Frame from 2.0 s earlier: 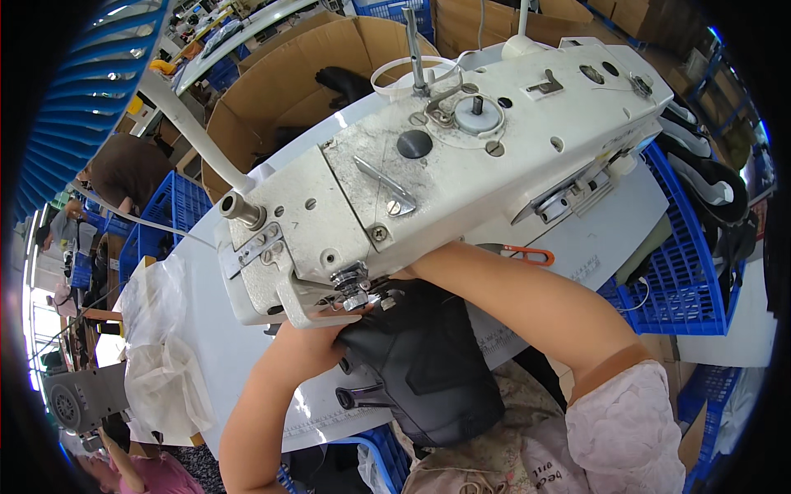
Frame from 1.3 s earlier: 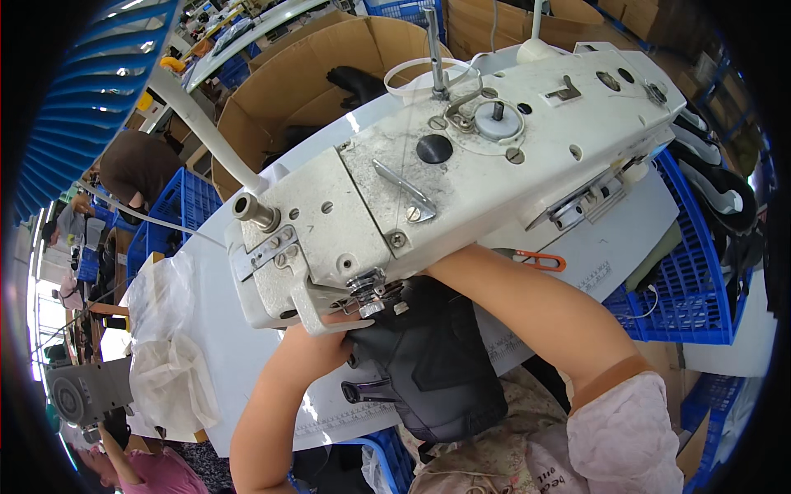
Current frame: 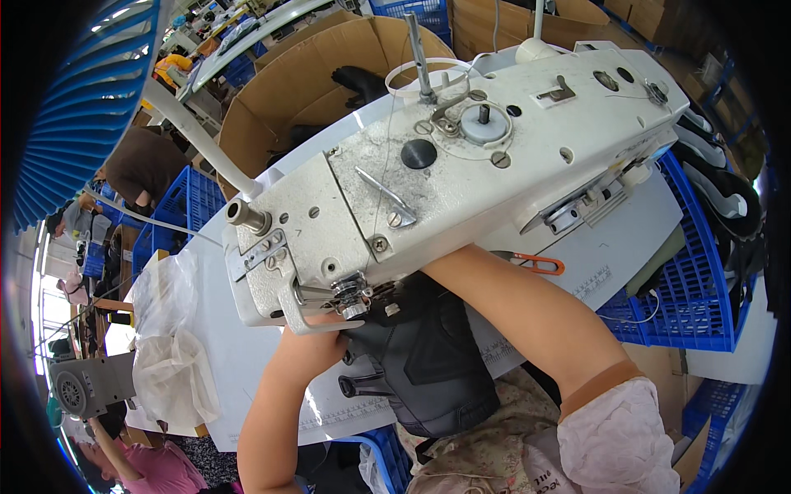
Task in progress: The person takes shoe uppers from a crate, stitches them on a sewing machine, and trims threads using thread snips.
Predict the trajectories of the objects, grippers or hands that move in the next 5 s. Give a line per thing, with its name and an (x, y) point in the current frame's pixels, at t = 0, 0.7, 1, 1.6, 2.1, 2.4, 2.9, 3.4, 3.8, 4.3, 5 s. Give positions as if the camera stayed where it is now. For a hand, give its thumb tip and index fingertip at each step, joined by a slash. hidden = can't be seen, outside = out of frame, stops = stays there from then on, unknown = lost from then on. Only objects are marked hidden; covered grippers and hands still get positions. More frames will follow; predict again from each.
black shoe upper with grey lining: (423, 353) (422, 351) (420, 347) (414, 394) (386, 419) (389, 443) (396, 448) (399, 447) stops
orange thread snips: (531, 263) (531, 263) (531, 263) (531, 263) (520, 263) (528, 282) (486, 455) (470, 443) hidden hidden (472, 406)
left hand: (337, 337)/(355, 305) (338, 335)/(356, 306) (342, 329)/(359, 304) (355, 393)/(381, 358) (370, 443)/(391, 434) (381, 472)/(397, 470) (390, 478)/(408, 476) (397, 478)/(415, 474) (399, 475)/(420, 468) stops
right hand: (398, 320)/(393, 295) (401, 320)/(400, 298) (398, 314)/(398, 291) (402, 318)/(423, 303) (528, 276)/(529, 263) (526, 291)/(521, 275) (499, 441)/(486, 423) (492, 442)/(472, 420) (484, 436)/(475, 418) (492, 430)/(486, 422) (471, 416)/(467, 384)

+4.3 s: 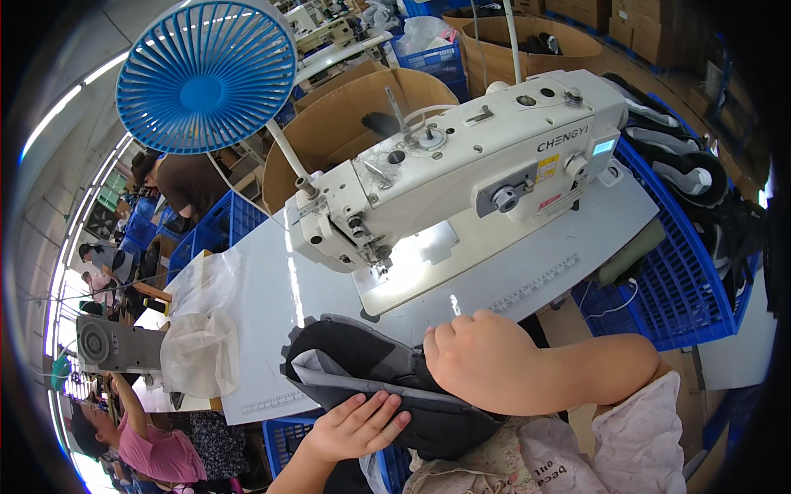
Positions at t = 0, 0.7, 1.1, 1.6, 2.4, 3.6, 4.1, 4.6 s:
orange thread snips: hidden (445, 339) (444, 340) (443, 339) (428, 337) (407, 374) stops
right hand: (460, 364)/(455, 354) (443, 350)/(446, 336) (442, 354)/(438, 339) (437, 356)/(432, 337) (416, 361)/(415, 344) (402, 390)/(403, 373) stops

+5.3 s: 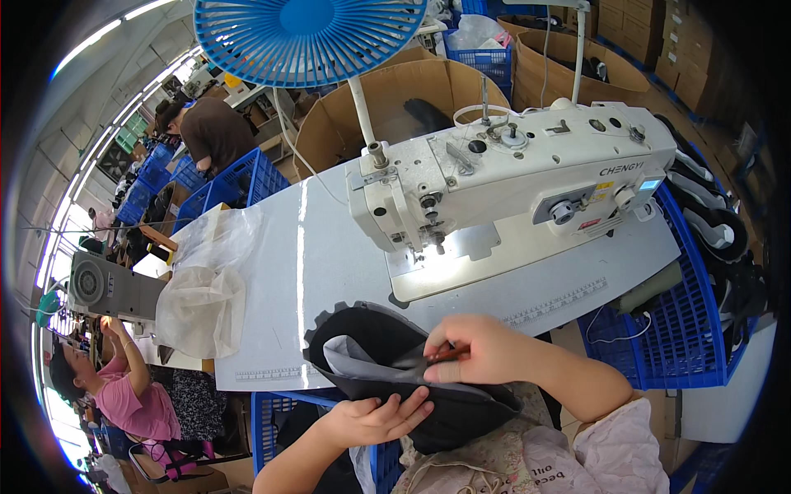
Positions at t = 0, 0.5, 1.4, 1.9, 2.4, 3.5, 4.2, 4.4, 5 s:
black shoe upper with grey lining: (408, 374) (283, 318) hidden hidden hidden hidden hidden hidden hidden
black shoe upper with grey lining: hidden hidden hidden (751, 275) (755, 292) (698, 407) (546, 474) (542, 470) (537, 430)
orange thread snips: (441, 357) (525, 281) (516, 277) (518, 273) (528, 271) stops
left hand: (400, 408)/(425, 401) (235, 359)/(217, 322) (354, 250)/(349, 248) (401, 296)/(396, 294) (420, 316)/(411, 314) (543, 361)/(545, 354) (526, 451)/(541, 415) (512, 420)/(520, 411) (450, 486)/(456, 406)
right hand: (431, 379)/(433, 359) (513, 289)/(522, 279) (511, 284)/(521, 270) (538, 283)/(542, 269) (735, 279)/(748, 270) unknown

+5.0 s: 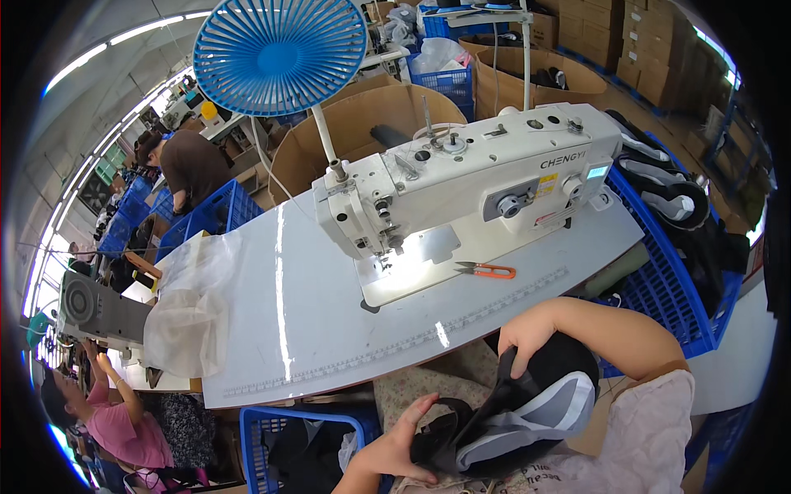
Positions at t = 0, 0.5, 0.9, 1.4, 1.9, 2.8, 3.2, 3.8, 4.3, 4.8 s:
black shoe upper with grey lining: (517, 414) (497, 379) (394, 364) (390, 354) (395, 350) (400, 335) stops
left hand: (438, 479)/(432, 398) (430, 435)/(423, 395) (334, 368)/(340, 359) (338, 354)/(341, 352) (350, 346)/(349, 352) (401, 340)/(374, 289) (408, 347)/(395, 305) stops
right hand: (516, 379)/(513, 371) (505, 351)/(496, 347) (449, 286)/(434, 276) (430, 337)/(402, 306) (433, 333)/(400, 317) (420, 324)/(403, 311) (421, 319)/(410, 310) (427, 327)/(408, 310) (407, 292)/(410, 283) (407, 274)/(415, 278)

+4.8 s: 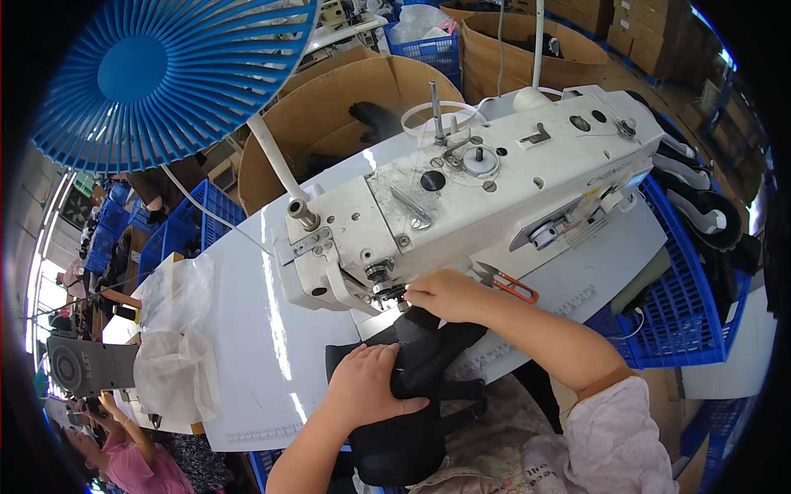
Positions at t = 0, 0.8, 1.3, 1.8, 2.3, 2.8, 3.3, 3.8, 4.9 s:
black shoe upper with grey lining: (405, 383) (407, 382) (407, 382) (405, 381) (397, 371) stops
left hand: (425, 403)/(395, 349) (426, 403)/(399, 349) (426, 401)/(395, 351) (422, 393)/(394, 340) (412, 370)/(381, 325) (415, 364)/(373, 319) (417, 360)/(381, 312) (414, 355)/(374, 326) (418, 359)/(380, 318)
right hand: (410, 304)/(420, 304) (405, 319)/(402, 304) (412, 323)/(416, 307) (416, 314)/(419, 303) unknown

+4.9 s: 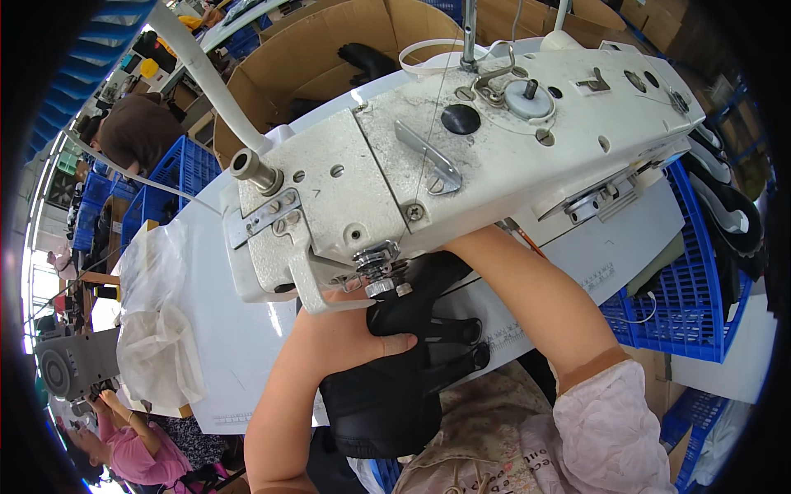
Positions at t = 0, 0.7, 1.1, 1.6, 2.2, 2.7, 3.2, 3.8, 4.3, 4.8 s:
black shoe upper with grey lining: (391, 352) (393, 353) (388, 353) (390, 350) (379, 353) (379, 353) (377, 343) stops
left hand: (417, 345)/(370, 291) (421, 345)/(375, 281) (418, 343)/(376, 290) (417, 334)/(378, 302) (349, 282)/(347, 248) (349, 274)/(348, 240) unknown

